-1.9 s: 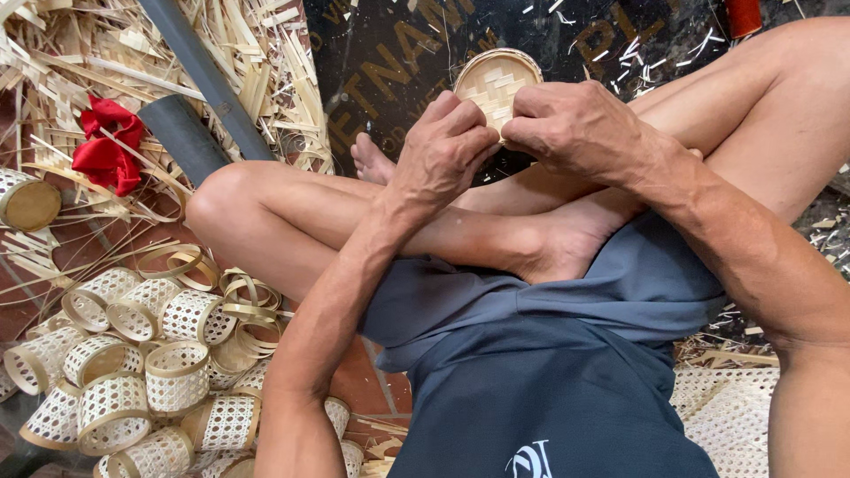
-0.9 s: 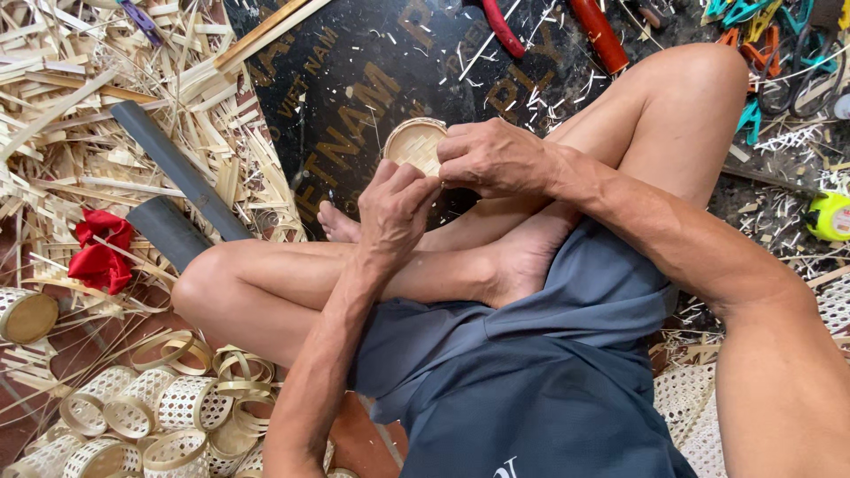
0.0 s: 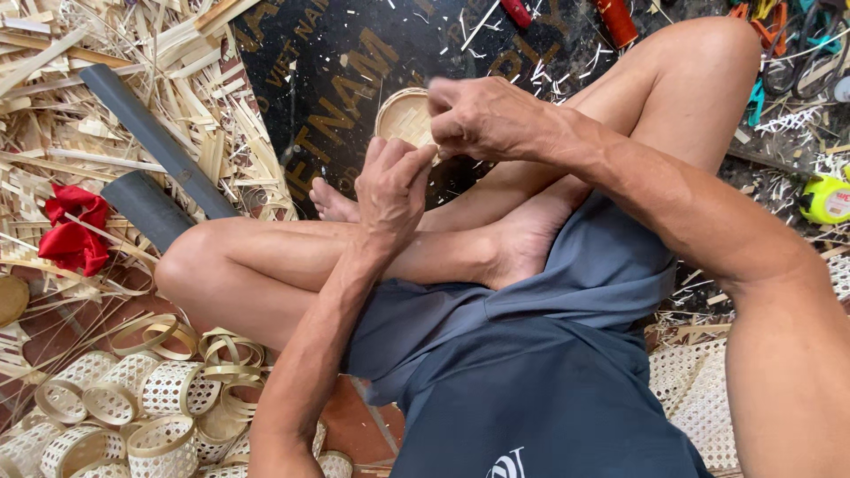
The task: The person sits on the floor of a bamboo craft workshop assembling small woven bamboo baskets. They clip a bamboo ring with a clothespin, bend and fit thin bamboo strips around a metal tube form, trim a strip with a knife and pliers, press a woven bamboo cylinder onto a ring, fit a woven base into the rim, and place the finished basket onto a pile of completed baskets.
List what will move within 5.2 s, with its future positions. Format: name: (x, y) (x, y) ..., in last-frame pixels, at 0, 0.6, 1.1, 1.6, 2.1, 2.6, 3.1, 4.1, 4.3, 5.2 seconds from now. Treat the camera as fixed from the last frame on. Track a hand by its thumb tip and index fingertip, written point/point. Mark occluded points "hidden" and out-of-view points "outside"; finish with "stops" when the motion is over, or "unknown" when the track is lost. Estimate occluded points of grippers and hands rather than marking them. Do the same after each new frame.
small woven bamboo basket: (410, 123) (413, 122) (417, 121) (413, 119) (411, 122) (443, 173) (467, 167) stops
left hand: (428, 161)/(434, 147) (429, 156)/(431, 147) (435, 158)/(436, 147) (433, 160)/(438, 151) (423, 173)/(436, 150) (411, 149)/(401, 129) (437, 152)/(436, 139) (443, 148)/(438, 146) (438, 152)/(438, 143) (438, 161)/(439, 144)
right hand: (443, 148)/(456, 135) (442, 146)/(454, 123) (447, 136)/(452, 127) (437, 132)/(442, 127) (437, 126)/(430, 111) (440, 133)/(431, 125) (476, 129)/(471, 125) (458, 143)/(468, 134) (476, 128)/(469, 124) (490, 140)/(494, 137)

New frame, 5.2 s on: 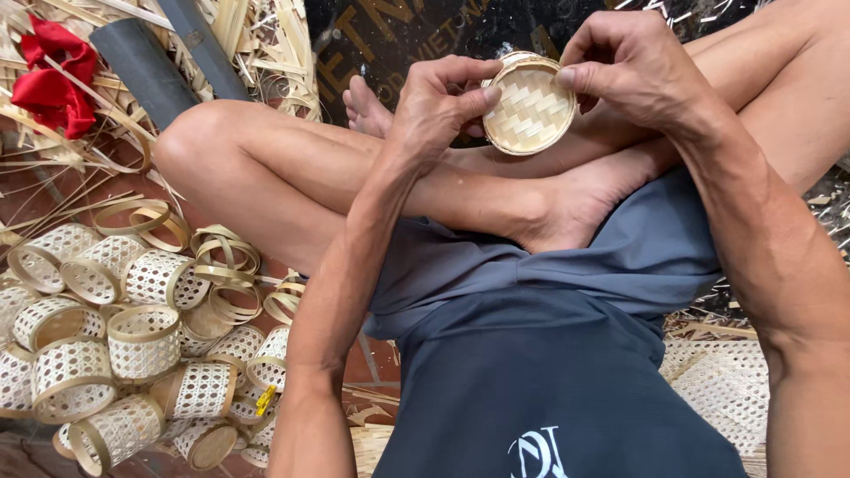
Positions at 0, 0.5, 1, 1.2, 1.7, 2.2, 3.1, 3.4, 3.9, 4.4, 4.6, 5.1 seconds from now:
small woven bamboo basket: (529, 104) (504, 33) (505, 58) (510, 64) (507, 69) (507, 69) (500, 90) (501, 91) (500, 90) (502, 91) (493, 92) (516, 99)
long narrow gray tube: (195, 29) (195, 29) (195, 29) (195, 29) (195, 29) (195, 29) (195, 29) (195, 29) (195, 29) (195, 29) (130, 1) outside
left hand: (497, 87)/(503, 66) (471, 71)/(441, 12) (447, 61)/(434, 33) (485, 60)/(477, 45) (362, 18)/outside (402, 31)/(387, 15) (473, 59)/(468, 13) (490, 71)/(462, 20) (473, 65)/(460, 14) (186, 32)/(162, 41) (208, 47)/(176, 57) (414, 23)/outside
right hand: (565, 74)/(569, 73) (571, 38)/(563, 32) (579, 31)/(578, 29) (558, 43)/(556, 35) (588, 14)/(579, 18) (504, 43)/outside (497, 37)/(509, 42) (505, 43)/(500, 30) (504, 31)/(508, 34) (540, 61)/(552, 29) (512, 57)/(518, 48) outside

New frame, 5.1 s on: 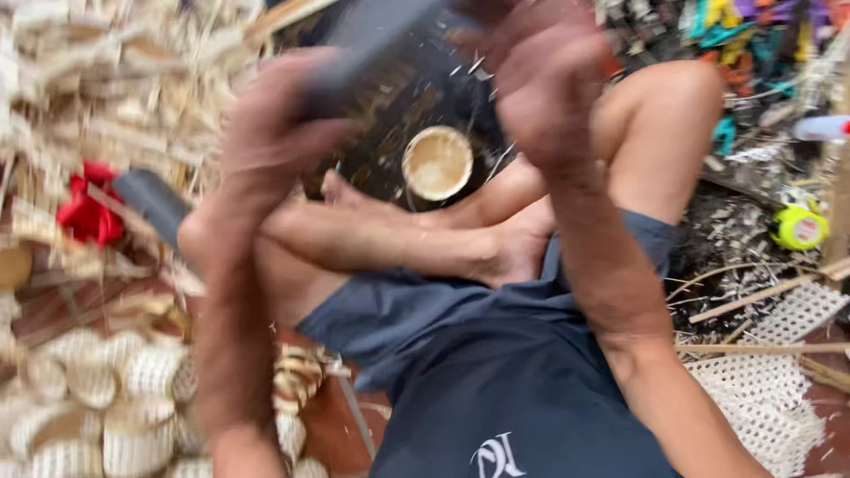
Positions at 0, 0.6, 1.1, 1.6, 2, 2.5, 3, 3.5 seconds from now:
small woven bamboo basket: (437, 163) (466, 174) (462, 175) (455, 176) (456, 167) (466, 175) (463, 171) (457, 173)
long narrow gray tube: (379, 37) (536, 194) (446, 164) (438, 153) (442, 158) (476, 177) (457, 155) (474, 150)
left hand: (361, 125)/(345, 58) (435, 171)/(433, 156) (434, 170)/(434, 154) (432, 170)/(433, 156) (430, 163)/(431, 150) (437, 165)/(437, 153) (436, 159)/(434, 146) (429, 159)/(429, 150)
right hand: (503, 73)/(509, 42) (600, 237)/(566, 203) (452, 163)/(442, 163) (473, 162)/(457, 148) (478, 160)/(463, 154) (498, 160)/(478, 147) (487, 143)/(476, 132) (488, 156)/(475, 152)

